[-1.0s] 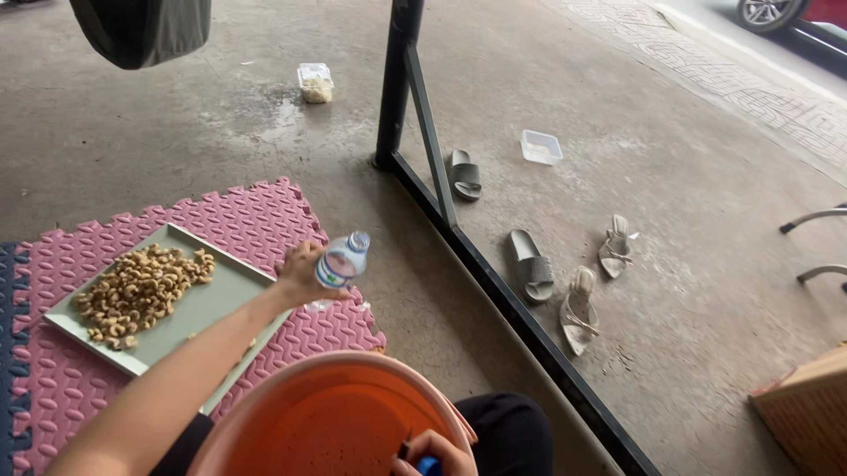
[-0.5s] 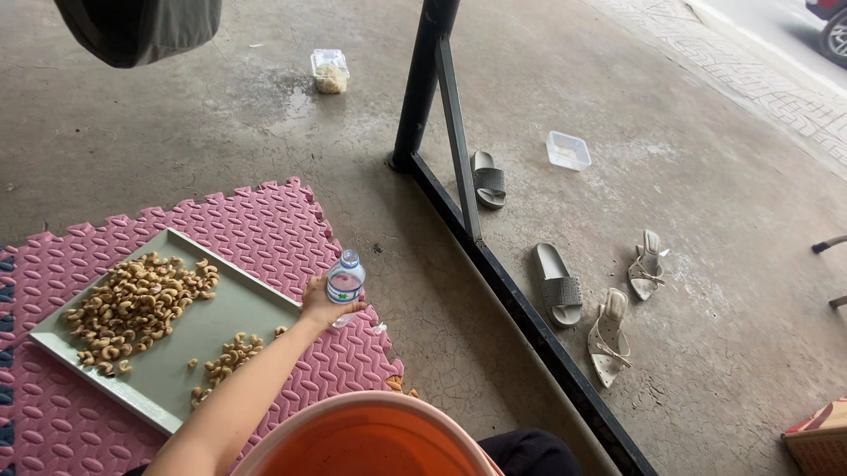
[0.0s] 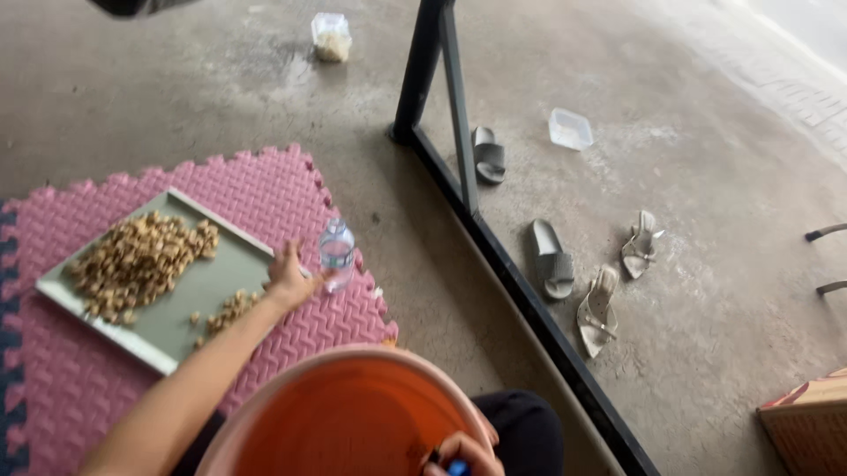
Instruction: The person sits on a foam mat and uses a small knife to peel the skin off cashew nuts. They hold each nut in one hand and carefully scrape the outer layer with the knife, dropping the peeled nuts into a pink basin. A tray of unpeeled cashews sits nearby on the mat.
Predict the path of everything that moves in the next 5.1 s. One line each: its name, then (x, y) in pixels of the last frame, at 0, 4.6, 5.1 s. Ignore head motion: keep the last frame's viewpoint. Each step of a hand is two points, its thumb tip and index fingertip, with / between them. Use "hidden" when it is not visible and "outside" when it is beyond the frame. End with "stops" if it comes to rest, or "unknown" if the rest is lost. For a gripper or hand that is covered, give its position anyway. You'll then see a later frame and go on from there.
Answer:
right hand: (419, 459)/(439, 474) (326, 231)/(345, 222) (323, 219)/(353, 231)

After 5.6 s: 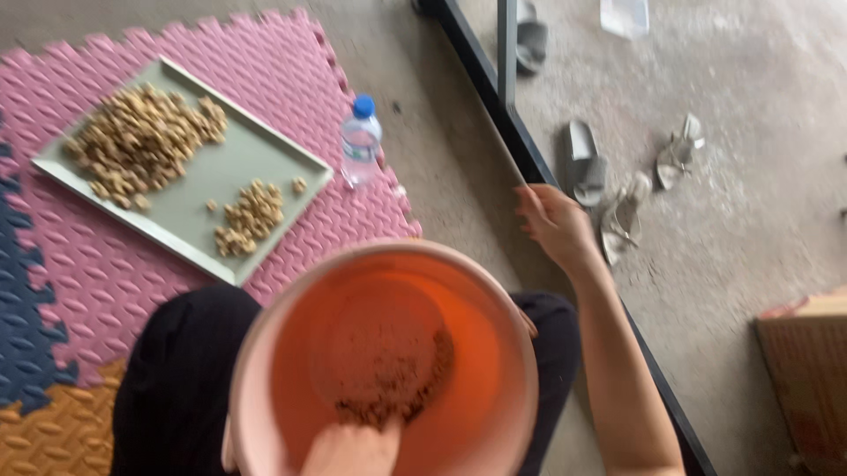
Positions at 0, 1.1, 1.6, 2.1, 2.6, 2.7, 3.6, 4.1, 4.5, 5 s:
small black-handled knife: hidden (342, 362) (347, 394) (360, 388) (354, 380) (351, 379) (303, 351) (284, 343) (313, 355) (329, 365)
left hand: (372, 443)/(383, 420) (349, 409)/(344, 355) (358, 411)/(364, 381) (370, 396)/(375, 380) (363, 389)/(367, 376) (361, 386)/(365, 374) (316, 368)/(320, 359) (297, 361)/(303, 351) (324, 371)/(329, 360) (345, 383)/(349, 375)
right hand: (521, 194)/(514, 195) (441, 347)/(434, 346) (493, 385)/(460, 356) (576, 402)/(578, 391) (593, 383)/(592, 383) (615, 386)/(614, 384) (621, 336)/(613, 323) (591, 332)/(590, 331) (667, 333)/(658, 330) (504, 403)/(516, 413)

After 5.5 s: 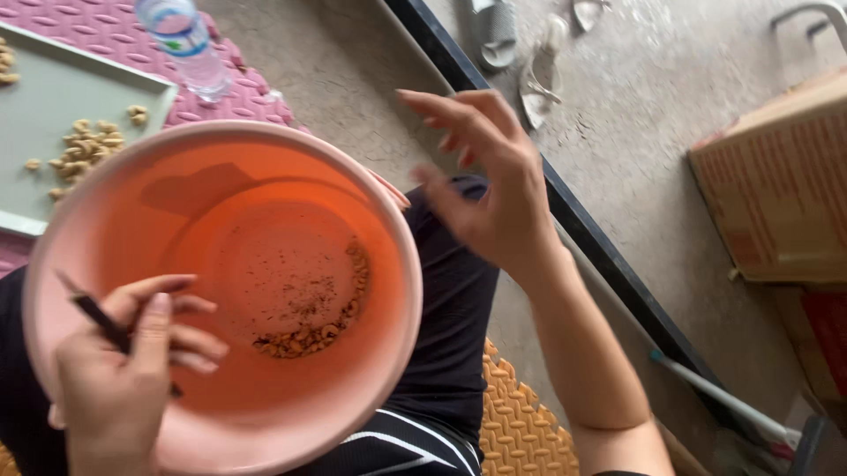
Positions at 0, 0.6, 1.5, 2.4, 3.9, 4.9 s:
small black-handled knife: (106, 324) (136, 303) (179, 326) (278, 235) (275, 223) (232, 326)
left hand: (159, 297)/(184, 283) (177, 282)/(197, 312) (226, 310)/(218, 329) outside (141, 332)/(146, 290) (220, 361)/(229, 345)
right hand: (419, 176)/(412, 124) (383, 270)/(391, 270) (345, 270)/(276, 223) (264, 297)/(266, 323) (270, 272)/(259, 285) (339, 232)/(336, 240)

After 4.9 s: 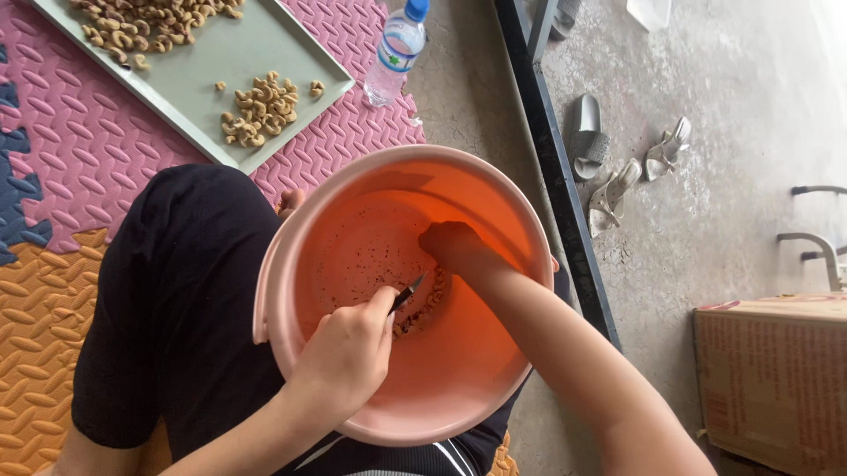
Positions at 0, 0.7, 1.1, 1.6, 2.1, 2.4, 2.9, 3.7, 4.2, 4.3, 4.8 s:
small black-handled knife: (402, 296) (401, 287) (400, 278) (446, 299) (470, 312) (479, 310) (470, 316) (480, 313) (482, 316) (482, 316) hidden
cashew nut: hidden hidden (444, 300) (487, 290) (480, 297) (480, 295) (485, 304) (482, 314) stops
left hand: (384, 320)/(390, 310) (399, 306)/(401, 303) (403, 288)/(411, 273) (444, 301)/(456, 313) (466, 316)/(477, 284) (475, 321)/(488, 283) (470, 325)/(486, 291) (473, 322)/(488, 290) (463, 325)/(485, 296) stops
right hand: (453, 254)/(447, 259) (451, 267)/(447, 268) (448, 306)/(446, 293) (487, 298)/(478, 277) (485, 307)/(480, 287) (488, 301)/(479, 286) (489, 311)/(488, 299) (489, 322)/(481, 300) (485, 326)/(483, 304) (484, 325)/(482, 303) (481, 320)/(482, 301)

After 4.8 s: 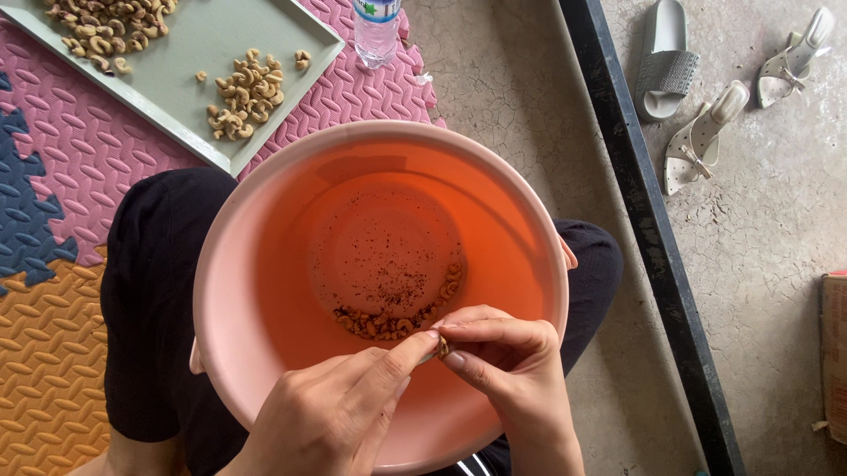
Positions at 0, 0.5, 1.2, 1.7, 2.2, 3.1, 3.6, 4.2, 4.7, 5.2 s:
small black-handled knife: hidden hidden (411, 353) (415, 353) hidden hidden (385, 368) (408, 350) (413, 355) hidden
left hand: (397, 376)/(430, 333) (397, 361)/(431, 320) (406, 359)/(429, 318) (409, 360)/(432, 320) (408, 353)/(436, 316) (403, 358)/(431, 318) (410, 351)/(434, 317) (407, 360)/(426, 320) (413, 364)/(432, 321) (407, 358)/(435, 318)
right hand: (445, 358)/(444, 334) (443, 357)/(444, 328) (450, 351)/(441, 324) (444, 358)/(450, 338) (444, 358)/(449, 344) (446, 351)/(452, 343) (450, 348)/(457, 343) (452, 348)/(456, 338) (455, 348)/(459, 339) (448, 354)/(464, 354)

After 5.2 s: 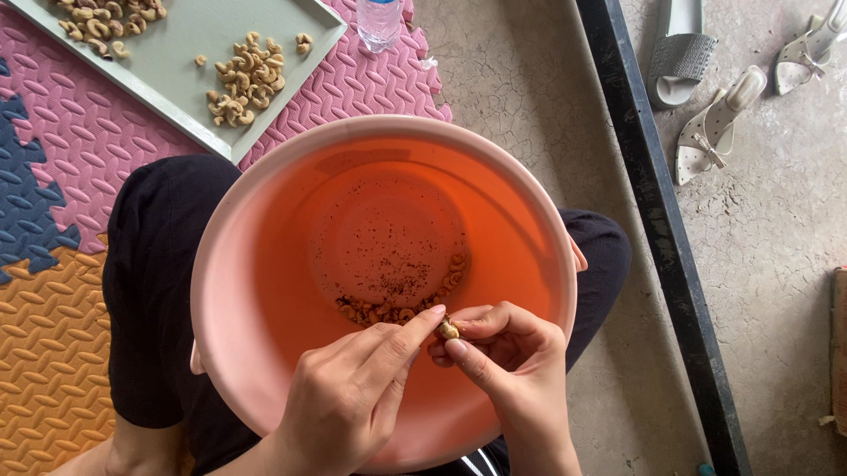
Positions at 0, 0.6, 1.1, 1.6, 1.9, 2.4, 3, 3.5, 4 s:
left hand: (406, 350)/(436, 309) (404, 350)/(436, 310) (403, 349)/(436, 310) (409, 350)/(435, 310) (399, 349)/(436, 313) (405, 352)/(434, 313) (404, 357)/(431, 317) (389, 355)/(430, 318) (404, 356)/(433, 320)

